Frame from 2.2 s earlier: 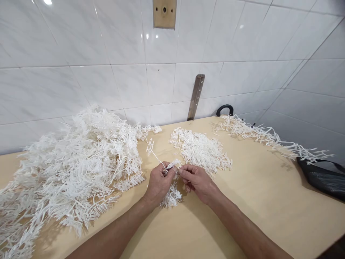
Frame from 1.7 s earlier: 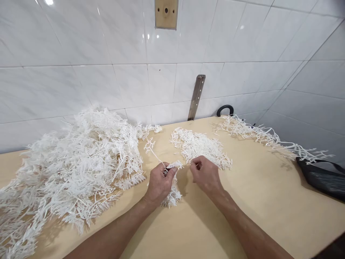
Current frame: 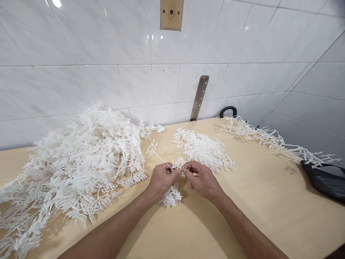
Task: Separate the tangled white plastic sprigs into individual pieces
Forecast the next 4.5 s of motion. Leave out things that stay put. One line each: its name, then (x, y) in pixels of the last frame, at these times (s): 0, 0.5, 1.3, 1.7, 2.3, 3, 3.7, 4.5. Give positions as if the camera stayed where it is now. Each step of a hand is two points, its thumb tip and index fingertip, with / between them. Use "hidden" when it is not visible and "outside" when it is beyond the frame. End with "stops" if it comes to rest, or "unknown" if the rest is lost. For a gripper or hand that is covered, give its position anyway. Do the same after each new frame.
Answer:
left hand: (181, 169)/(177, 175) (182, 170)/(179, 176) (180, 168)/(179, 174) (179, 169)/(178, 175) (178, 175)/(174, 179) (180, 167)/(175, 176) stops
right hand: (185, 170)/(183, 173) (185, 170)/(182, 174) (183, 171)/(180, 172) (185, 172)/(182, 173) (185, 174)/(181, 175) (188, 163)/(185, 169) (182, 170)/(183, 176) (181, 176)/(181, 181)

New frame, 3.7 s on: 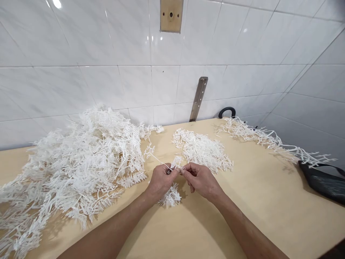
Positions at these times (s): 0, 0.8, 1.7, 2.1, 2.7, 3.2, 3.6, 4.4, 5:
tangled white plastic sprig cluster: (173, 186) (173, 187) (172, 187) (172, 186) (172, 187) (172, 188) (172, 189) (172, 188) (173, 176)
left hand: (179, 168)/(176, 176) (179, 169)/(175, 176) (179, 167)/(174, 174) (179, 165)/(174, 174) (179, 167)/(174, 174) (183, 172)/(178, 178) (187, 172)/(181, 178) (184, 165)/(182, 172) (178, 165)/(179, 171)
right hand: (182, 170)/(182, 176) (181, 176)/(181, 180) (177, 173)/(179, 180) (177, 171)/(179, 178) (180, 173)/(180, 178) (203, 157)/(202, 153) (185, 168)/(183, 163) (186, 167)/(185, 168) (199, 157)/(192, 164)

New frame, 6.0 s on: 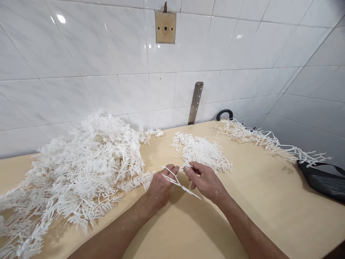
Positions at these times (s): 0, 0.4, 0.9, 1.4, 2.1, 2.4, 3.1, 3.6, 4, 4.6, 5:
tangled white plastic sprig cluster: (175, 178) (176, 178) (180, 175) (174, 183) (173, 193) (172, 195) (175, 195) (176, 197) (178, 199) stops
left hand: (173, 176)/(180, 168) (173, 177)/(183, 169) (181, 187)/(189, 189) (163, 154)/(164, 151) (178, 174)/(175, 174) (179, 173)/(172, 179) (180, 172)/(173, 179) (182, 176)/(177, 179) (182, 175)/(177, 181) (184, 178)/(178, 184) (183, 175)/(179, 180)
right hand: (185, 169)/(190, 178) (184, 170)/(194, 179) (194, 159)/(198, 169) (187, 167)/(191, 177) (179, 174)/(182, 181) (178, 173)/(183, 185) (185, 170)/(183, 167) (185, 171)/(182, 173) (185, 171)/(182, 176) (196, 162)/(196, 164) (186, 170)/(183, 170)

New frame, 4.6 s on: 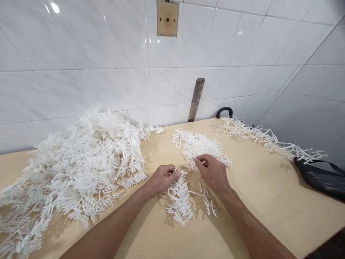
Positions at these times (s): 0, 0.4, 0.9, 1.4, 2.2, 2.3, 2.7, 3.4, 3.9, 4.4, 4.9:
right hand: (196, 159)/(195, 160) (186, 167)/(183, 166) (185, 168)/(182, 168) (185, 169)/(182, 172) (201, 158)/(200, 157) (202, 157)/(200, 154) (183, 170)/(180, 170) (184, 170)/(181, 170) (184, 171)/(182, 174) (184, 171)/(183, 173) (204, 157)/(203, 158)

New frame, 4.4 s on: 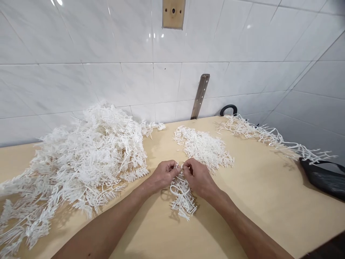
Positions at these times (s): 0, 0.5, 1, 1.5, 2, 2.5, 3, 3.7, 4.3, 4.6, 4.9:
right hand: (187, 168)/(185, 170) (207, 154)/(206, 156) (185, 168)/(180, 167) (185, 169)/(181, 169) (186, 169)/(182, 170) (186, 167)/(184, 171) (206, 155)/(205, 155) (186, 168)/(183, 168) (185, 170)/(182, 172) (186, 170)/(185, 175) (197, 160)/(197, 163)

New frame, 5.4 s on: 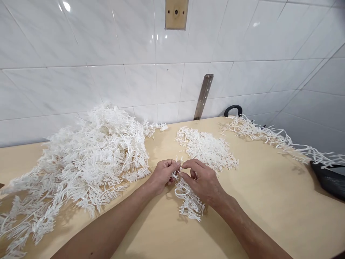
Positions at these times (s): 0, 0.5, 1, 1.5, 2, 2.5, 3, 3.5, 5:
tangled white plastic sprig cluster: (188, 194) (189, 195) (189, 197) (188, 191) (187, 190) (188, 190) (189, 188) stops
left hand: (183, 161)/(178, 171) (185, 163)/(179, 172) (186, 164)/(179, 172) (181, 160)/(179, 169) (180, 166)/(181, 166) (183, 164)/(180, 163) (183, 162)/(179, 171) (183, 164)/(177, 172) (183, 163)/(175, 171)
right hand: (185, 172)/(184, 170) (186, 171)/(185, 173) (185, 174)/(184, 178) (214, 152)/(218, 147) (187, 168)/(185, 168) (191, 165)/(191, 170) (195, 159)/(194, 166) (193, 162)/(193, 172) (205, 161)/(201, 158)

